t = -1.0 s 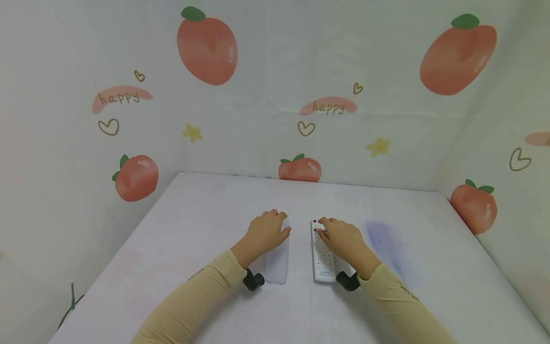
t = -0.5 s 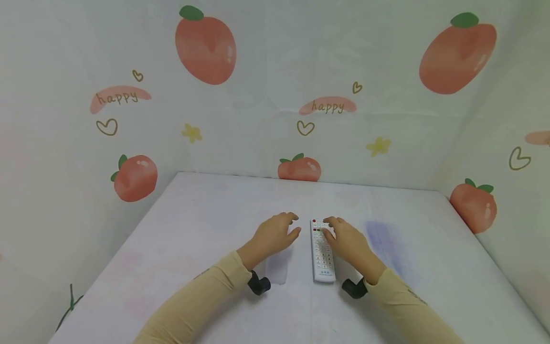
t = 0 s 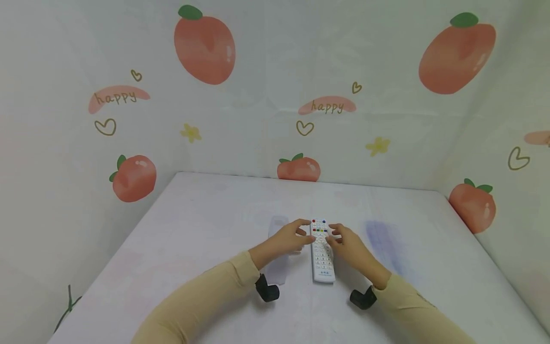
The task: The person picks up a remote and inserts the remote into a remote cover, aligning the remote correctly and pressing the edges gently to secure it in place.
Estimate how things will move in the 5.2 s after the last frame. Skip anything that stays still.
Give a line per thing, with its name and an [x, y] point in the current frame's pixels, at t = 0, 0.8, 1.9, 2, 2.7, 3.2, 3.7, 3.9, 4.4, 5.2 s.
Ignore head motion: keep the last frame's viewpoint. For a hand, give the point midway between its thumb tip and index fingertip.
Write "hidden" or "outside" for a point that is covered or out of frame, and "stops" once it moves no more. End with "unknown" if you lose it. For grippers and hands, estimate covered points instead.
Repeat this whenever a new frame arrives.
white remote control: [321, 250] [322, 250] [322, 240] [322, 238] [322, 235] [324, 225] [320, 225] [319, 228] [318, 231] [318, 233]
left hand: [312, 233] [315, 242] [313, 231] [312, 229] [313, 229] [312, 228] [312, 228] [311, 223] stops
right hand: [326, 234] [325, 242] [326, 234] [326, 234] [327, 234] [328, 227] [324, 226] [323, 223] stops

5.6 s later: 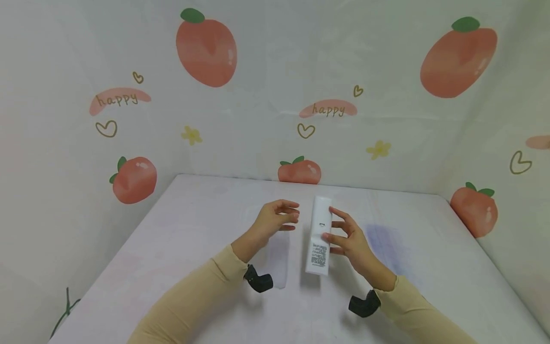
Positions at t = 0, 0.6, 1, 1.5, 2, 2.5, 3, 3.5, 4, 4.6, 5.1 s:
white remote control: [321, 236] [318, 235] [318, 235] [313, 229] [302, 208] [297, 207] [298, 210] [297, 210] [295, 210] [290, 210] [287, 210]
left hand: [296, 212] [270, 219] [270, 231] stops
right hand: [324, 222] [323, 222] [322, 223] [319, 216] [311, 199] [307, 202] [306, 205] [305, 205] [300, 204] [294, 202] [290, 201]

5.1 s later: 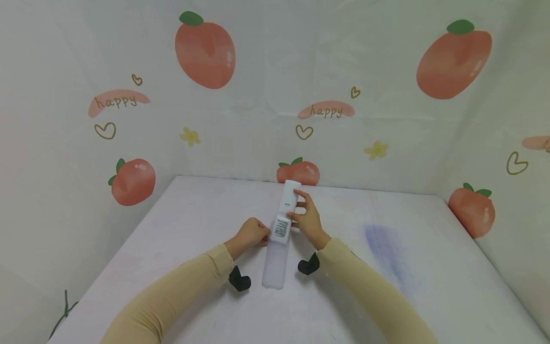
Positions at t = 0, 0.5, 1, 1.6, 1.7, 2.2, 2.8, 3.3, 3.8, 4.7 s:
white remote control: [285, 211] [282, 215] [282, 215] [288, 208] [289, 204] [284, 189] [290, 195] [299, 201] [309, 194] [299, 202]
translucent silicone remote cover: [277, 254] [275, 256] [274, 255] [281, 255] [282, 251] [287, 234] [294, 240] [294, 243] [299, 237] [292, 246]
left hand: [265, 235] [266, 234] [273, 231] [280, 223] [282, 219] [280, 204] [285, 211] [290, 215] [287, 216] [292, 217]
right hand: [288, 202] [284, 205] [284, 205] [290, 198] [293, 196] [299, 205] [301, 216] [299, 210] [305, 204] [298, 213]

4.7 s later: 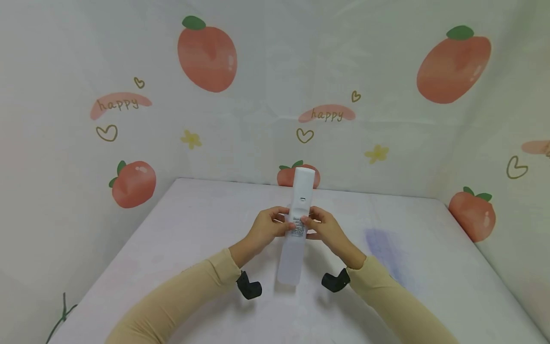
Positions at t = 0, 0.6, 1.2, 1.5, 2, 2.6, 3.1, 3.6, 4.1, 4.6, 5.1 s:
right hand: [298, 216] [303, 220] [303, 211] [300, 213] [305, 211] [305, 215] [304, 212] [307, 209] [307, 220] [308, 215] [307, 214]

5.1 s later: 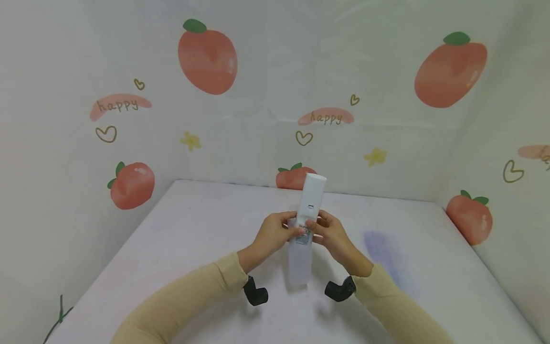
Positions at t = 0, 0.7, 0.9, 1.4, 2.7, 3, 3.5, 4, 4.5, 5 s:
white remote control: [308, 211] [312, 210] [309, 212] [306, 214] [294, 208] [296, 214] [301, 222] [305, 217] [310, 211] [305, 218]
left hand: [301, 222] [292, 222] [291, 218] [291, 215] [292, 216] [295, 222] [298, 231] [299, 227] [293, 224] [290, 222]
right hand: [305, 216] [307, 216] [303, 218] [300, 220] [304, 226] [307, 228] [307, 229] [302, 225] [306, 218] [300, 225]

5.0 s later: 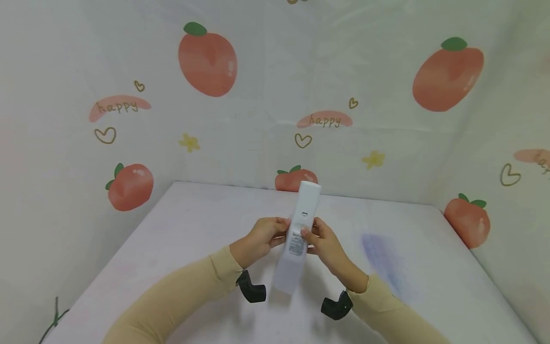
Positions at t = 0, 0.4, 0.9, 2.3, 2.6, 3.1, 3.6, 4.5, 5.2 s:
white remote control: [303, 220] [306, 217] [303, 220] [299, 225] [295, 219] [301, 224] [307, 222] [303, 232] [307, 223]
translucent silicone remote cover: [291, 258] [297, 257] [299, 257] [302, 262] [298, 256] [296, 260] [295, 255] [291, 264] [302, 256]
left hand: [289, 224] [290, 220] [297, 229] [296, 235] [293, 230] [296, 235] [290, 236] [290, 229] [298, 229]

